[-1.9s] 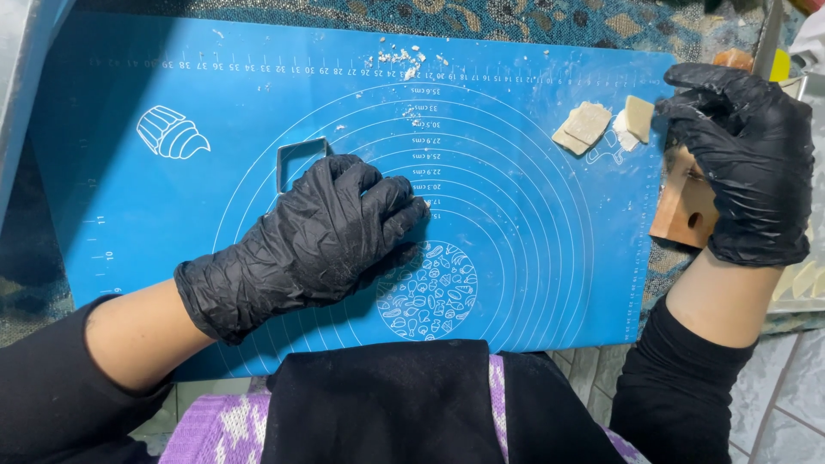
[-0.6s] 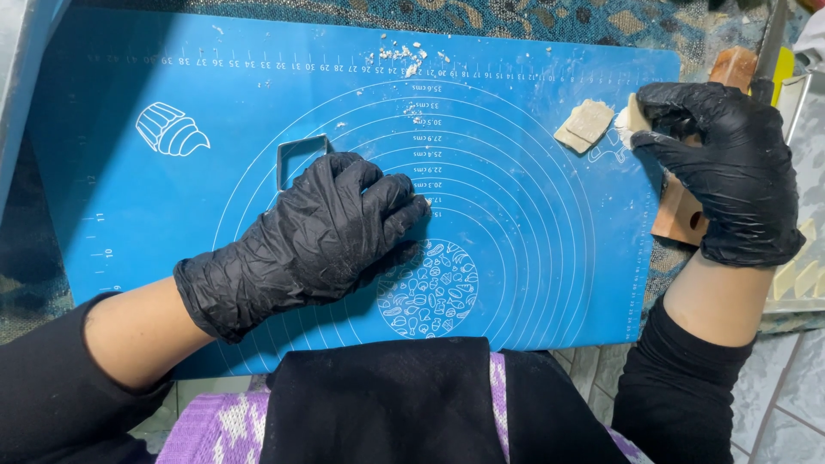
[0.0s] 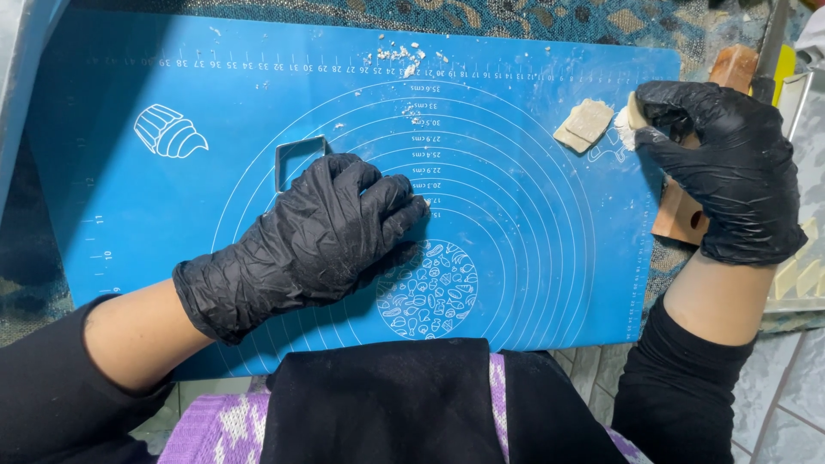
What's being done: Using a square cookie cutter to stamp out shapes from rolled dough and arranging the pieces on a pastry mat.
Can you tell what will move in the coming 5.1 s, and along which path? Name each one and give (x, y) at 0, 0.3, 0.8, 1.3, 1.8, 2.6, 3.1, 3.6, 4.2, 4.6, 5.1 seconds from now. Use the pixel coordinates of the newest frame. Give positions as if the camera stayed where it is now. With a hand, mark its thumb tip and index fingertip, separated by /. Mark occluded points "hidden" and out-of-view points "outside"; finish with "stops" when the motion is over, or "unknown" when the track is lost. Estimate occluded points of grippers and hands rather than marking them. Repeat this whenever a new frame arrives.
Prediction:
flour-dusted diamond dough piece: (635, 112) (642, 110) (631, 124) (626, 125) (625, 128) (628, 124) (623, 129) (640, 135) (597, 127) (593, 128) (586, 130)
right hand: (646, 130)/(653, 91) (660, 106)/(661, 82) (669, 106)/(672, 71) (633, 139)/(651, 89) (620, 150)/(644, 84) (617, 138)/(633, 90) (628, 131)/(647, 105) (657, 125)/(664, 121) (661, 125)/(647, 92) (619, 171)/(610, 105) (606, 134)/(590, 94)

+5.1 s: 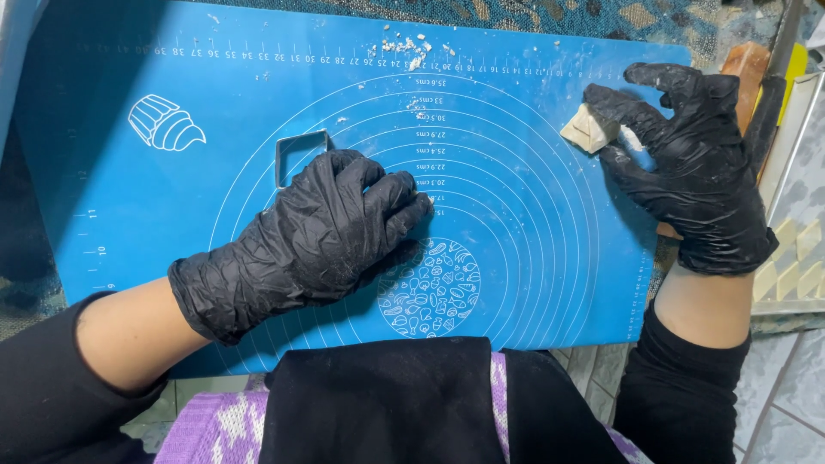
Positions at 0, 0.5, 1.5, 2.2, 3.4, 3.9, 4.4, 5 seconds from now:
flour-dusted diamond dough piece: (593, 128) (590, 115) (587, 115) (587, 110) (598, 109) (586, 114) (629, 93) (612, 118)
left hand: (417, 239)/(429, 201) (419, 240)/(429, 199) (417, 237)/(427, 198) (413, 237)/(428, 196) (413, 236)/(431, 198) (418, 207)/(399, 196) (429, 222)/(410, 194) (433, 234)/(433, 185)
right hand: (614, 132)/(600, 92) (594, 143)/(601, 85) (586, 220)/(598, 115) (556, 229)/(589, 111) (555, 205)/(572, 104) (572, 194)/(602, 88) (665, 106)/(694, 39) (645, 116)/(651, 56)

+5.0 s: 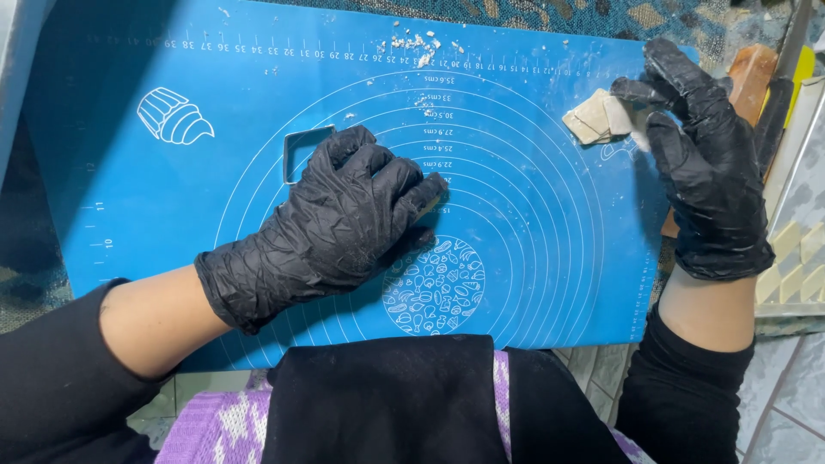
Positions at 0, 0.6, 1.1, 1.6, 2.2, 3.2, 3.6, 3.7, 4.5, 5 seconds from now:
left hand: (436, 229)/(437, 181) (431, 221)/(409, 183) (434, 229)/(404, 182) (425, 233)/(426, 169) (421, 240)/(414, 187) (439, 257)/(415, 168) (437, 253)/(420, 161) (440, 256)/(416, 175) (436, 239)/(424, 178) (437, 246)/(421, 171)
right hand: (651, 114)/(658, 54) (631, 140)/(626, 97) (627, 141)/(624, 98) (624, 142)/(623, 95) (617, 141)/(618, 93) (620, 141)/(622, 94) (619, 142)/(621, 95) (617, 142)/(619, 94) (611, 144)/(615, 92) (610, 144)/(614, 92)

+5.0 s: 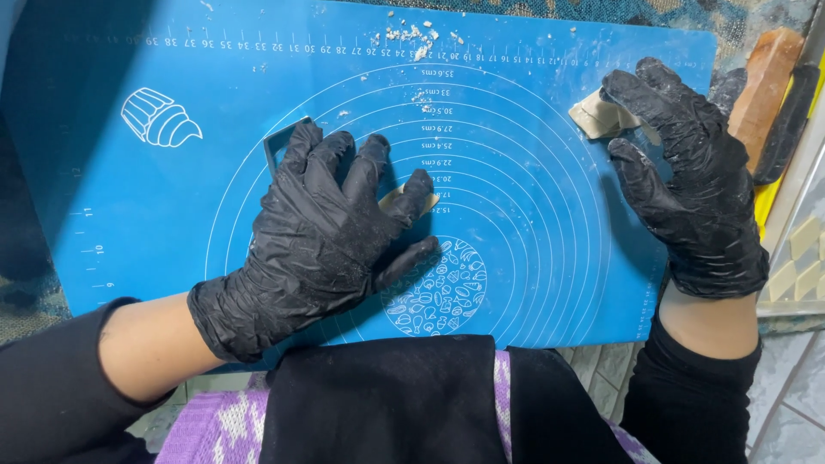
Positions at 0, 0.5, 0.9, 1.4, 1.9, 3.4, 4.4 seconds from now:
left hand: (436, 246)/(419, 168) (434, 230)/(401, 159) (441, 250)/(410, 179) (426, 227)/(392, 147) (434, 241)/(403, 177) (448, 237)/(447, 158) (453, 246)/(457, 161)

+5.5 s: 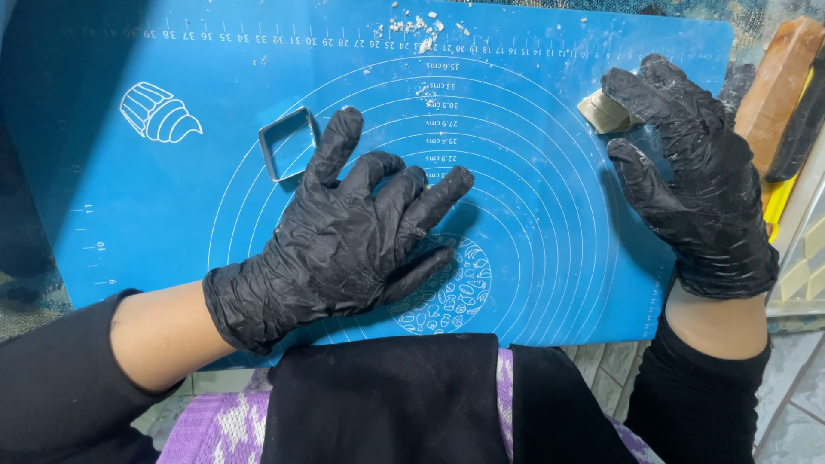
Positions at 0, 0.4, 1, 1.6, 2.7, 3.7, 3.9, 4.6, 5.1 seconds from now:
left hand: (452, 256)/(464, 169) (426, 210)/(469, 187) (455, 257)/(441, 138) (453, 246)/(439, 136) (453, 267)/(449, 179) (460, 247)/(445, 184) (459, 243)/(456, 177) (437, 214)/(454, 179) (422, 187)/(434, 187)

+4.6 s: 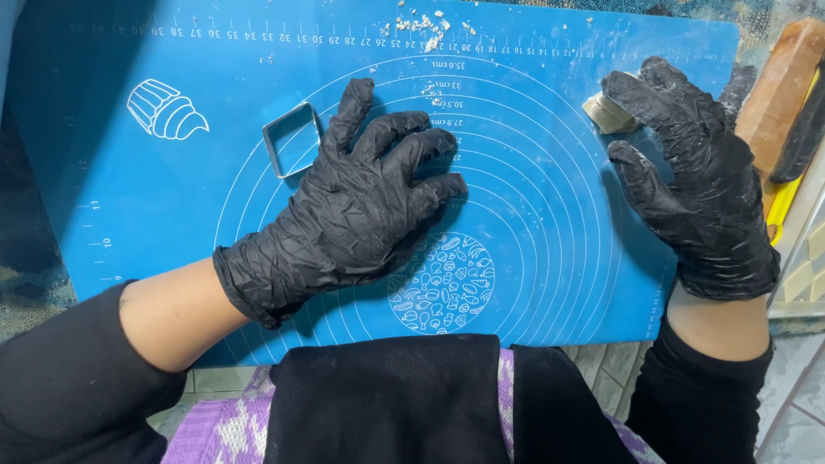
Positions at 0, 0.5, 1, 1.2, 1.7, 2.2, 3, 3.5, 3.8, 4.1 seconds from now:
smooth diamond dough piece: hidden hidden (430, 217) (432, 219) (463, 216) (478, 236) (713, 72) (732, 70) (706, 93) (684, 108)
left hand: (441, 214)/(458, 179) (427, 187)/(438, 187) (442, 233)/(455, 193) (446, 232)/(446, 210) (452, 236)/(455, 211) (458, 242)/(464, 225) (444, 227)/(458, 194) (464, 304)/(499, 204) (465, 272)/(479, 162) (464, 271)/(478, 165)
right hand: (619, 142)/(628, 82) (617, 141)/(623, 83) (612, 144)/(618, 89) (609, 155)/(600, 113) (515, 244)/(500, 217) (489, 285)/(474, 262) (700, 80)/(750, 75) (721, 78)/(774, 71) (714, 88)/(721, 66) (696, 95)/(691, 83)

